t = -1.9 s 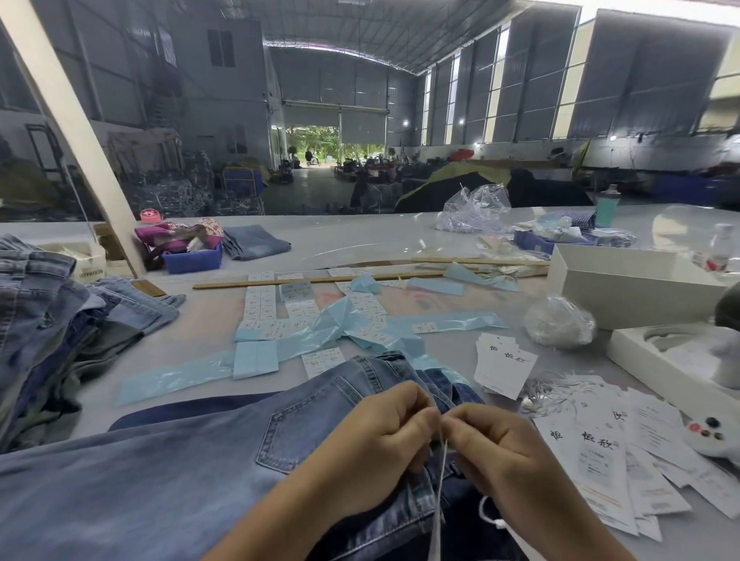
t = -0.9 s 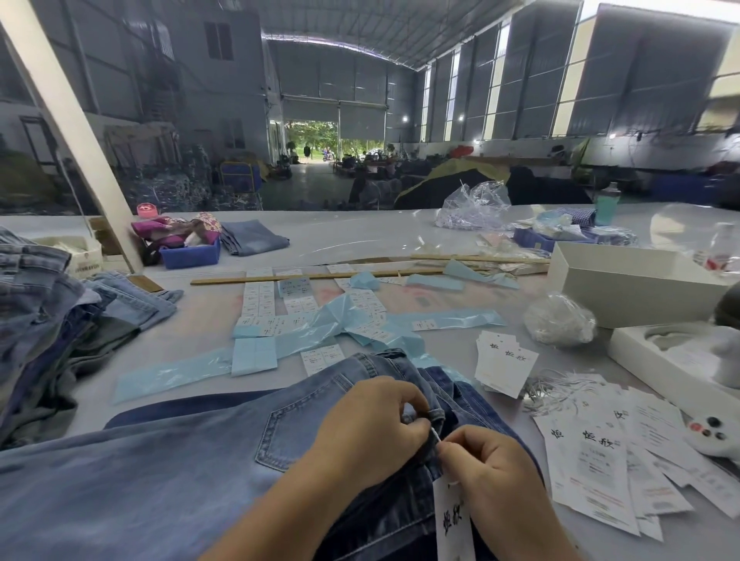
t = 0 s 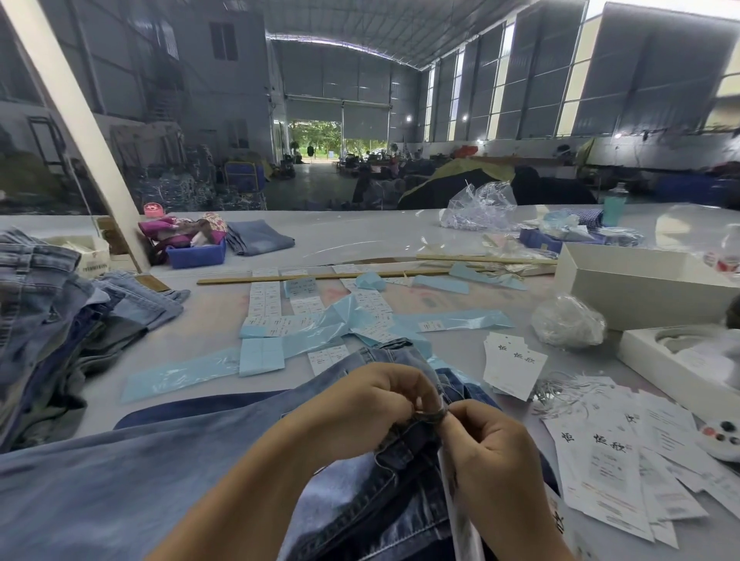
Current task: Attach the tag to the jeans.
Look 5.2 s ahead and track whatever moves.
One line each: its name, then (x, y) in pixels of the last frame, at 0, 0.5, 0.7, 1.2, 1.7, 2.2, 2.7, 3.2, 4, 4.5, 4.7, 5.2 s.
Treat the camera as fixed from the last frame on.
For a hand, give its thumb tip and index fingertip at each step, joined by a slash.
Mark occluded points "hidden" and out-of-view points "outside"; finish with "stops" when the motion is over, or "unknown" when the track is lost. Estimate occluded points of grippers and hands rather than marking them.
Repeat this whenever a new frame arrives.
white paper hang tag: (460, 518) (459, 520) (455, 517) (469, 478) (465, 481) (482, 468) (484, 494) (446, 494) (449, 498) (453, 495) (440, 489) (429, 495)
white tag string: (430, 415) (438, 400) (433, 412) (454, 413) (449, 394) (471, 404) (472, 404) (450, 424) (445, 428) (446, 421) (442, 409) (446, 411)
left hand: (407, 413)/(441, 417) (422, 400)/(451, 385) (422, 406)/(434, 408) (402, 367)/(412, 375) (438, 359)/(446, 362) (468, 378)/(473, 381) (472, 399)/(474, 405) (446, 398)/(442, 408) (438, 402)/(441, 418) (435, 406)/(437, 419) (441, 377)/(437, 389) (454, 378)/(456, 383)
right hand: (431, 415)/(427, 433) (423, 414)/(413, 417) (424, 419)/(415, 423) (475, 419)/(477, 428) (473, 441)/(458, 435) (481, 433)/(483, 418) (466, 451)/(457, 426) (452, 442)/(459, 438) (423, 433)/(443, 439) (458, 426)/(445, 422) (460, 422)/(449, 419) (455, 422)/(451, 414)

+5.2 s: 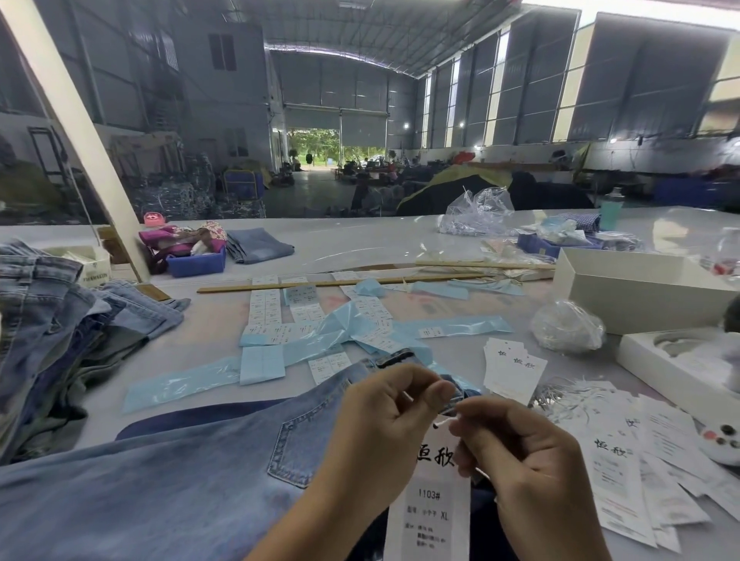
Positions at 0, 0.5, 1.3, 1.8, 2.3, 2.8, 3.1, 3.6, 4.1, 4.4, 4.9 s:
white paper hang tag: (430, 503) (432, 511) (432, 523) (431, 524) (432, 523) (431, 524) (430, 527) (432, 534) (442, 539) (406, 529) (406, 529)
white tag string: (446, 419) (452, 421) (455, 419) (449, 422) (448, 418) (447, 421) (446, 422) (451, 439) (449, 442) hidden hidden
left hand: (453, 385)/(456, 391) (455, 386)/(459, 399) (452, 415)/(461, 420) (453, 415)/(458, 415) (451, 414)/(458, 417) (447, 414)/(449, 421) (447, 417)/(452, 426) (458, 451)/(449, 440) (403, 381)/(394, 396) (378, 450)/(363, 409) (206, 416)/(198, 400)
right hand: (456, 429)/(451, 422) (457, 421)/(463, 408) (459, 429)/(451, 419) (454, 430)/(447, 423) (458, 434)/(447, 417) (451, 434)/(446, 418) (450, 436)/(443, 420) (451, 457)/(470, 423) (462, 452)/(465, 458) (389, 465)/(395, 427) (213, 434)/(218, 406)

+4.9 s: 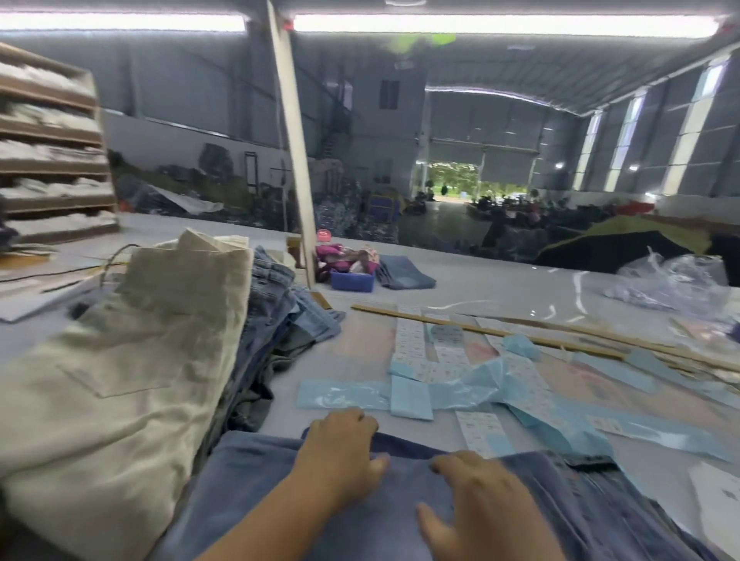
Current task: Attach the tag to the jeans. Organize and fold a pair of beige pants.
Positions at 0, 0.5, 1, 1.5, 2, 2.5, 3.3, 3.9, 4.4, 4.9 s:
beige pants: (127, 387) (116, 346) (120, 332) (129, 317) (152, 304) (294, 311) outside outside outside (530, 559)
left hand: (386, 448)/(376, 426) (228, 388)/(180, 359) (195, 372)/(193, 364) (173, 362)/(174, 367) (188, 296)/(188, 314) (329, 290)/(354, 311) outside/(667, 474) (522, 409)/(530, 418) outside outside
right hand: (413, 480)/(411, 449) (219, 396)/(235, 384) (209, 345)/(228, 339) (188, 327)/(200, 334) (222, 334)/(211, 311) (335, 325)/(337, 299) (708, 492)/(728, 487) (715, 532)/outside outside outside

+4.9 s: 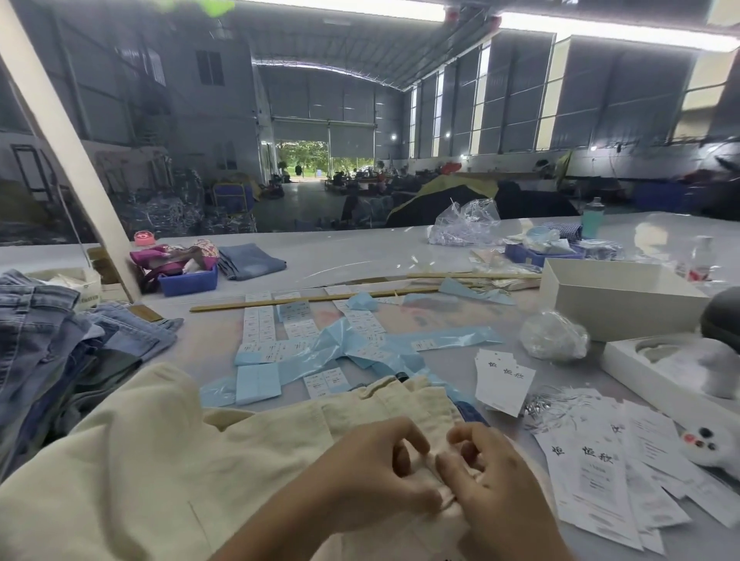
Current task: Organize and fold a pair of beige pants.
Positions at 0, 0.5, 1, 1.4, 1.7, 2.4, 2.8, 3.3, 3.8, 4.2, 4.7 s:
beige pants: (254, 480) (252, 485) (258, 477) (252, 490) (249, 492) (249, 483) (246, 483) (245, 483) (244, 489) (240, 474) (383, 391)
left hand: (446, 491)/(436, 452) (443, 444)/(415, 463) (401, 456)/(404, 453) (375, 487)/(394, 436) (369, 456)/(361, 432) (388, 431)/(385, 440) (386, 438)/(380, 436) (406, 448)/(389, 422) (354, 445)/(358, 459) (374, 388)/(381, 389) (361, 369)/(368, 377)
right hand: (433, 459)/(443, 452) (454, 472)/(453, 451) (437, 452)/(435, 451) (398, 434)/(407, 405) (392, 426)/(376, 427) (403, 428)/(394, 429) (406, 429)/(396, 429) (405, 428)/(394, 427) (409, 428)/(397, 431) (395, 418)/(390, 423) (394, 345)/(383, 348)

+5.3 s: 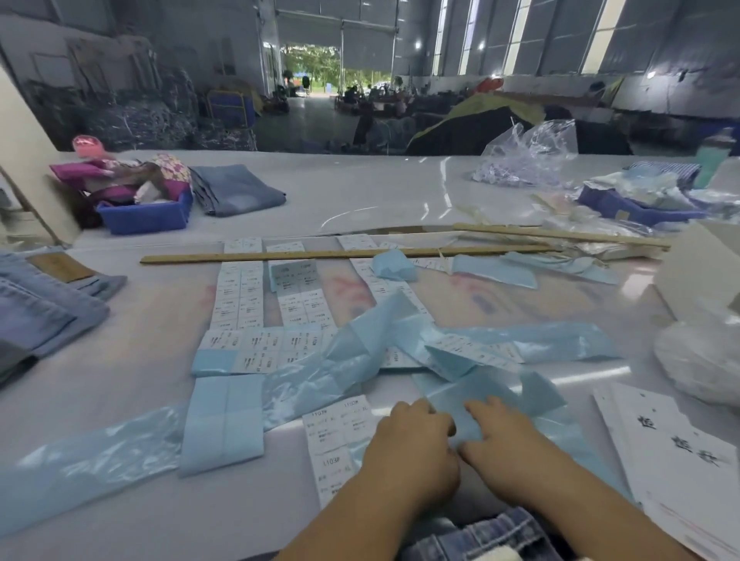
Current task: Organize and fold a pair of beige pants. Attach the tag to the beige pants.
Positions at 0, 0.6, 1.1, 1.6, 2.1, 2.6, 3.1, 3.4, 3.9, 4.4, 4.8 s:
blue label backing strip: (468, 399) (468, 399) (449, 395) (459, 390) (455, 374) (454, 373) (454, 379) (466, 386) (472, 402) (462, 367) (462, 367)
small white size sticker: hidden hidden (437, 441) (436, 426) (444, 438) (449, 437) (452, 441) (466, 422) (471, 340) outside (720, 472)
left hand: (449, 438)/(450, 423) (449, 423)/(455, 418) (420, 399)/(427, 376) (446, 422)/(450, 383) (459, 408)/(459, 387) (467, 420)/(457, 400) (458, 410)/(452, 410) (451, 388)/(453, 395) (439, 354)/(454, 351) (694, 426)/(671, 430) (679, 453)/(667, 458)
right hand: (458, 439)/(459, 413) (454, 446)/(461, 413) (470, 432)/(464, 390) (478, 419)/(472, 366) (477, 410)/(474, 359) (477, 411)/(472, 363) (481, 409)/(472, 366) (486, 418)/(469, 381) (495, 402)/(494, 365) outside outside

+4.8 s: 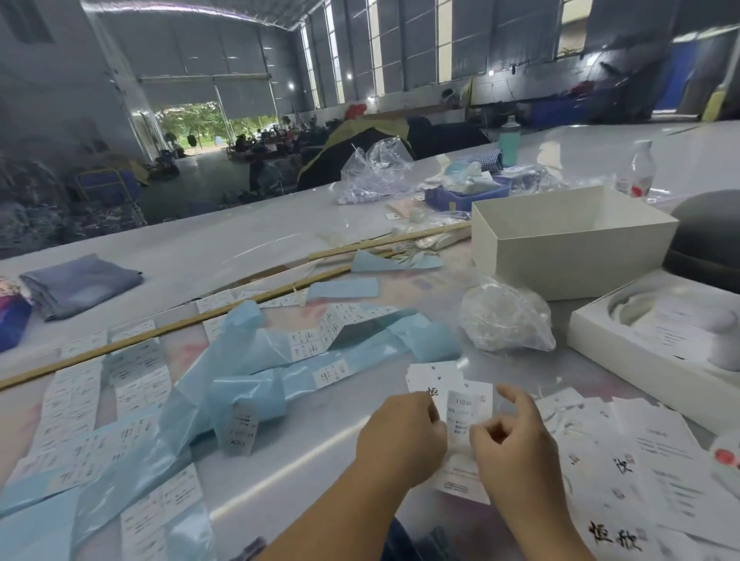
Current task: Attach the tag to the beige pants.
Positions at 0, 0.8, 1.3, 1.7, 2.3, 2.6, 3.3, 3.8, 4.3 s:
small white size sticker: (466, 416) (467, 424) (464, 429) (469, 435) (449, 422) (450, 433) (443, 431) (439, 427) (436, 422)
white paper hang tag: (466, 445) (462, 444) (458, 443) (463, 447) (446, 432) (449, 441) (443, 440) (440, 433) (437, 430)
left hand: (437, 413)/(437, 418) (436, 418)/(435, 424) (441, 429)/(435, 425) (438, 427)/(435, 427) (457, 419)/(430, 395) (458, 444)/(424, 400) (461, 449)/(420, 400) (443, 439)/(413, 392) (415, 410)/(414, 415)
right hand: (479, 430)/(490, 390) (475, 438)/(479, 391) (459, 424)/(475, 396) (470, 425)/(492, 440) (467, 424)/(470, 441) (510, 442)/(504, 432) (500, 411)/(502, 409) (513, 401)/(510, 385) (524, 404)/(516, 393)

